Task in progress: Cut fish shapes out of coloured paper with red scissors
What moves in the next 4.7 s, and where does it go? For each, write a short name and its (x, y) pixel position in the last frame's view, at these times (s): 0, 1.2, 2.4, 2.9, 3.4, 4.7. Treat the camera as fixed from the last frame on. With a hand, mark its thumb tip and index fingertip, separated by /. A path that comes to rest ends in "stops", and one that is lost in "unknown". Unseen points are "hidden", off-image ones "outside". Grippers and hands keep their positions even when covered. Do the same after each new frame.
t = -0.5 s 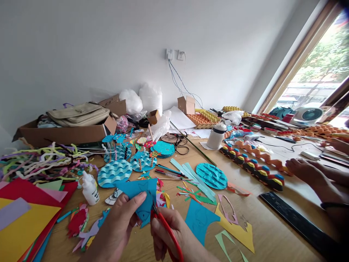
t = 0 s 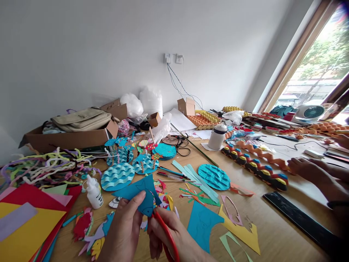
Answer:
red scissors: (161, 223) (165, 223) stops
blue paper fish cutout: (142, 195) (146, 199) hidden hidden (150, 205) (149, 207)
left hand: (145, 195)/(142, 195) (151, 189)/(148, 183) unknown
right hand: (148, 215)/(150, 233) (152, 211)/(151, 229) (155, 212)/(146, 226) (152, 211)/(147, 228) (151, 208)/(147, 228) (151, 213)/(155, 232)

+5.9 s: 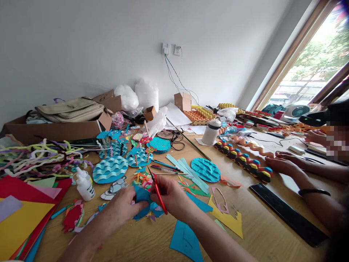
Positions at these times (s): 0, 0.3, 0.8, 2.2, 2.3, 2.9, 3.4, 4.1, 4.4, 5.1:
red scissors: (158, 191) (170, 179) (155, 175) (141, 201) (141, 201) stops
blue paper fish cutout: (142, 199) (150, 179) (135, 170) (121, 166) stops
left hand: (148, 199)/(143, 200) (132, 180)/(136, 183) (138, 174)/(140, 171) (126, 173)/(128, 175) (126, 173)/(128, 176) (127, 172)/(128, 173) (126, 172)/(128, 174) (128, 171)/(129, 177) (127, 170)/(126, 176) (127, 171)/(126, 179)
right hand: (152, 198)/(153, 193) (158, 179)/(163, 178) (141, 178)/(148, 175) (126, 194)/(136, 210) (127, 194)/(136, 210) (128, 194)/(136, 210) (130, 193)/(137, 210) (127, 197)/(138, 212) (127, 199)/(138, 211) (134, 201)/(141, 211)

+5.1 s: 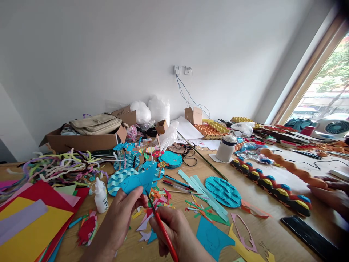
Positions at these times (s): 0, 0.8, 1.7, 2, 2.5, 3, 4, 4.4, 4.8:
red scissors: (158, 221) (159, 217) (179, 195) (169, 196) (170, 220) (170, 223) (169, 226) stops
blue paper fish cutout: (140, 181) (141, 180) (158, 194) (150, 199) (141, 194) (144, 197) (149, 198) stops
left hand: (144, 186)/(143, 195) (148, 185)/(146, 189) (150, 186)/(155, 187) (161, 204)/(161, 207) (149, 193)/(148, 184) (152, 197)/(153, 193) (159, 196)/(159, 195) (159, 196)/(160, 189) (159, 196)/(160, 190)
right hand: (148, 220)/(155, 232) (149, 207)/(153, 225) (168, 198)/(171, 195) (160, 203)/(163, 199) (160, 218)/(168, 230) (158, 219)/(165, 243) (159, 216)/(158, 234) stops

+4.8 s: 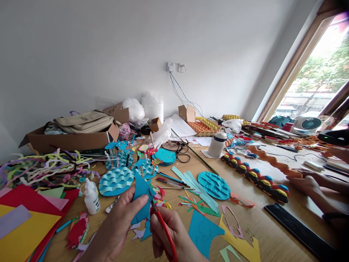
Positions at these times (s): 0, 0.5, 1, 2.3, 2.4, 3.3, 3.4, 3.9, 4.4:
red scissors: (161, 221) (162, 222) (163, 222) (170, 184) (168, 186) (162, 221) (162, 221) (163, 221) (165, 223)
blue paper fish cutout: (142, 195) (145, 198) (148, 200) (148, 183) (146, 182) (142, 183) (143, 184) (143, 186) (145, 188)
left hand: (152, 193)/(153, 187) (154, 196)/(156, 196) (156, 197)/(157, 200) (157, 188)/(156, 183) (152, 187)/(152, 182) (145, 191)/(147, 195) stops
right hand: (152, 212)/(151, 230) (151, 211)/(151, 228) (154, 209)/(151, 227) (156, 183)/(161, 183) (155, 184)/(159, 185) (150, 219)/(160, 232) (150, 218)/(160, 232) (151, 221)/(159, 231) (154, 222)/(164, 232)

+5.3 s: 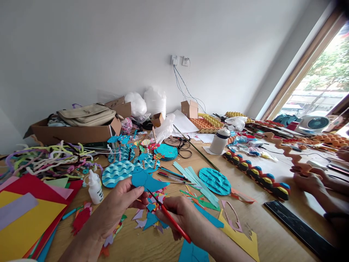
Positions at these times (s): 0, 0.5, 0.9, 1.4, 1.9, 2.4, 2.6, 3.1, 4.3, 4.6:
blue paper fish cutout: (147, 182) (150, 185) (150, 185) (149, 185) (151, 187) (151, 188) (150, 189) (152, 181) stops
left hand: (147, 186)/(146, 192) (150, 189)/(151, 194) (150, 189)/(150, 194) (149, 190)/(149, 196) (150, 191)/(149, 199) (148, 188)/(149, 193) (147, 186)/(144, 194) (151, 183)/(147, 184) (155, 186)/(151, 182) (155, 186)/(150, 182)
right hand: (153, 213)/(167, 222) (155, 214)/(167, 226) (157, 212)/(166, 224) (157, 213)/(169, 225) (157, 215)/(169, 225) (157, 216)/(172, 222) (157, 218)/(171, 224) (155, 204)/(154, 223) (157, 202)/(152, 223) (158, 203)/(154, 224)

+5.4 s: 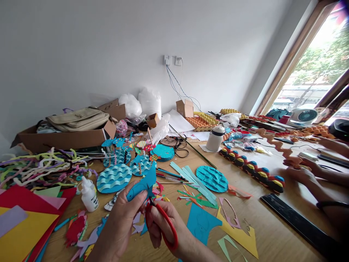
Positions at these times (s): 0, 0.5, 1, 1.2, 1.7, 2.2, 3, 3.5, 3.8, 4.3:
blue paper fish cutout: (144, 184) (143, 185) (143, 188) (142, 189) (144, 188) (144, 189) (143, 193) stops
left hand: (149, 190)/(145, 187) (148, 192)/(145, 191) (145, 193)/(143, 189) (144, 194)/(142, 190) (145, 193)/(143, 198) (145, 193)/(142, 199) (142, 195)/(137, 204) (145, 195)/(139, 203) (145, 196)/(138, 205) (142, 191)/(141, 196)
right hand: (153, 207)/(151, 229) (150, 209)/(154, 231) (150, 213)/(154, 230) (148, 213)/(153, 228) (149, 212)/(150, 227) (148, 213)/(152, 229) (141, 216)/(152, 228) (140, 216)/(151, 228) (141, 215)/(153, 226) (146, 214)/(149, 229)

